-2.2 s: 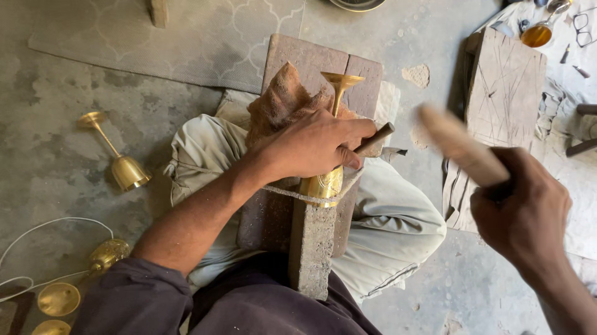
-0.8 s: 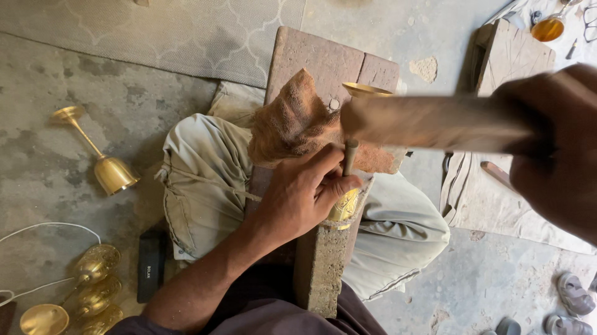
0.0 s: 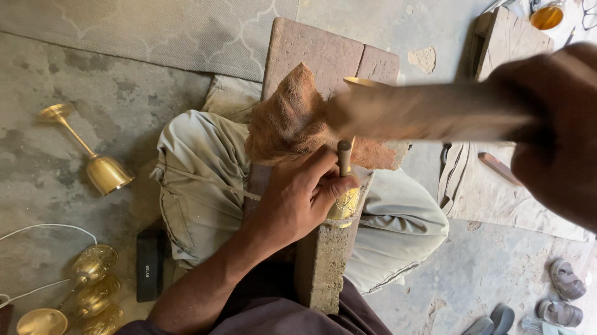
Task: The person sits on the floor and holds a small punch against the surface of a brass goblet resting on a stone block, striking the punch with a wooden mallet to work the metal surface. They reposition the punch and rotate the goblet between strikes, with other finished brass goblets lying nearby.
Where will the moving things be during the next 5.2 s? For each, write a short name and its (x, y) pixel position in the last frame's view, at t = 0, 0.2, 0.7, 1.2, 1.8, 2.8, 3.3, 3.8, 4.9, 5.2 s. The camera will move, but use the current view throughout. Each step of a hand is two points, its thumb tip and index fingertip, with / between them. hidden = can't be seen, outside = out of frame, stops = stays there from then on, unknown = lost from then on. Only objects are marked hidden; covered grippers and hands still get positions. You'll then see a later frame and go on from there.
small metal punch: (344, 161) (347, 163) (345, 163) (348, 167) (305, 207) (316, 165) (336, 166) (348, 174) (317, 148) (325, 163)
wooden mallet stick: (462, 113) (458, 120) (448, 125) (422, 128) (375, 99) (415, 91) (420, 114) (440, 125) (518, 155) (476, 131)
left hand: (361, 185)/(348, 164) (362, 183)/(348, 161) (360, 181)/(343, 167) (356, 184)/(341, 171) (319, 226)/(310, 209) (342, 177)/(327, 174) (355, 181)/(340, 175) (366, 191)/(349, 181) (344, 166)/(326, 154) (348, 177)/(328, 162)
right hand: (519, 131)/(501, 95) (512, 124)/(493, 91) (490, 131)/(480, 108) (477, 132)/(465, 115) (357, 97)/(362, 76) (475, 134)/(476, 63) (481, 101)/(450, 64) (497, 123)/(487, 84) (532, 196)/(534, 159) (526, 152)/(528, 110)

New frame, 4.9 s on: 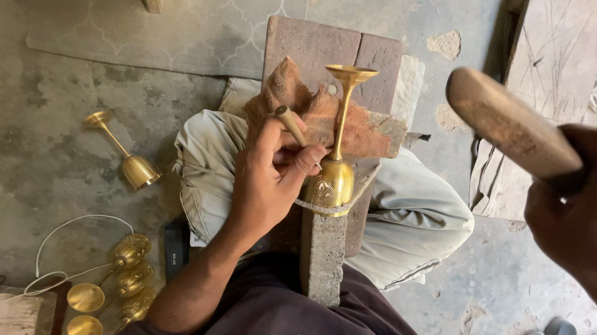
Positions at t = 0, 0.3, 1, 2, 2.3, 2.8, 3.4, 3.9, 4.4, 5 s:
small metal punch: (297, 133) (308, 149) (378, 162) (391, 182) (377, 168) (313, 152) (313, 153) (373, 166) (322, 167) (339, 164)
wooden mallet stick: (527, 135) (464, 108) (484, 161) (501, 253) (503, 191) (384, 96) (432, 124) (570, 169) (410, 135) (441, 157)
left hand: (322, 150)/(307, 139) (330, 161)/(313, 148) (359, 164)/(385, 151) (367, 182)/(395, 169) (357, 164)/(387, 160) (331, 169)/(321, 158) (339, 165)/(330, 150) (363, 183)/(371, 157) (338, 179)/(326, 169) (351, 180)/(337, 167)
right hand: (547, 180)/(544, 138) (521, 127)/(515, 80) (506, 173)/(515, 152) (468, 240)/(517, 227) (470, 207)/(499, 185) (456, 113)/(436, 76) (500, 133)/(487, 104) (503, 203)/(518, 185) (465, 140)/(453, 101) (507, 178)/(489, 138)

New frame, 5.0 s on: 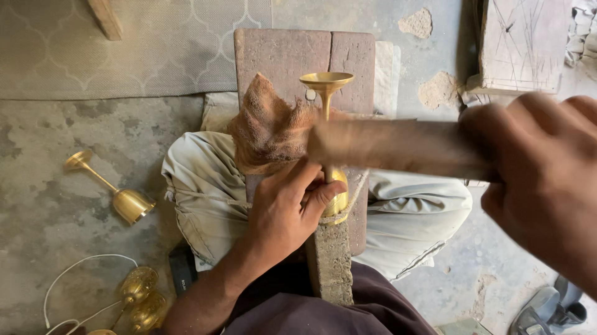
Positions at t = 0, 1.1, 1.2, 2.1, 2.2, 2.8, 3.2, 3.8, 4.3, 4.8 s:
small metal punch: (328, 173) (385, 175) (392, 184) (392, 190) (386, 184) (330, 186) (329, 172) (328, 147) (349, 145) (358, 148)
wooden mallet stick: (429, 149) (512, 155) (455, 190) (508, 208) (456, 189) (424, 173) (396, 192) (491, 138) (498, 86) (484, 93)
left hand: (344, 187)/(327, 175) (368, 193)/(376, 172) (366, 192)/(379, 177) (364, 183)/(387, 185) (363, 187)/(374, 181) (344, 196)/(327, 182) (325, 196)/(315, 194) (348, 168)/(330, 147) (360, 170)/(344, 144) (365, 176)/(350, 149)
right hand: (498, 161)/(473, 124) (473, 178)/(495, 162) (469, 200)/(476, 188) (446, 215)/(465, 204) (458, 212)/(471, 195) (502, 198)/(495, 143) (488, 203)/(479, 144) (541, 167)/(552, 129) (488, 143)/(518, 104) (480, 142)/(494, 114)

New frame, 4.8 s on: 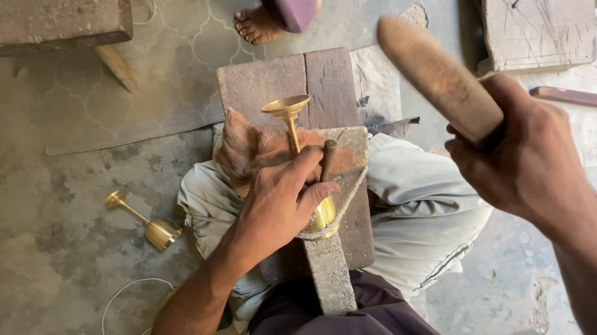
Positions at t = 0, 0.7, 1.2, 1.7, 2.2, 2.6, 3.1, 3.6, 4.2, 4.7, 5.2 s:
small metal punch: (327, 162) (367, 186) (367, 176) (369, 182) (368, 201) (370, 215) (343, 163) (356, 179) (364, 213) (347, 176) (360, 193)
wooden mallet stick: (450, 88) (482, 181) (471, 194) (430, 190) (434, 213) (501, 249) (459, 204) (445, 180) (500, 247) (527, 194) (463, 209)
left hand: (338, 188)/(319, 164) (353, 205)/(364, 181) (351, 198)/(359, 171) (342, 188)/(366, 178) (336, 192)/(365, 192) (337, 203)/(371, 207) (342, 195)/(336, 162) (346, 202)/(355, 171) (323, 206)/(369, 205) (341, 202)/(347, 167) (338, 200)/(361, 190)
right hand: (456, 138)/(465, 108) (433, 211)/(451, 198) (436, 213)/(458, 202) (427, 211)/(437, 191) (431, 222)/(447, 205) (431, 232)/(447, 225) (437, 229)/(459, 212) (464, 198)/(464, 174) (436, 234)/(462, 223) (467, 196)/(496, 177) (444, 219)/(462, 200)

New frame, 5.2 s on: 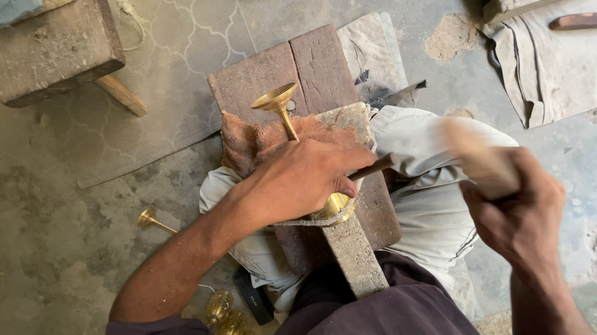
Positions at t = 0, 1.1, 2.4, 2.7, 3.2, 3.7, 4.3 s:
small metal punch: (369, 168) (361, 161) (249, 254) (276, 259) (283, 268) (288, 182) (304, 167)
wooden mallet stick: (485, 166) (515, 139) (483, 209) (485, 219) (487, 217) (485, 209) (402, 38)
left hand: (348, 180)/(370, 165) (353, 186)/(351, 157) (266, 256)/(257, 245) (295, 267)/(285, 255) (302, 273)/(290, 261) (315, 191)/(295, 170) (328, 181)/(309, 171)
right hand: (466, 180)/(483, 157) (468, 159)/(492, 139) (459, 209)/(471, 203) (459, 215)/(470, 208) (460, 213)/(470, 208) (458, 206)/(467, 203) (417, 93)/(410, 56)

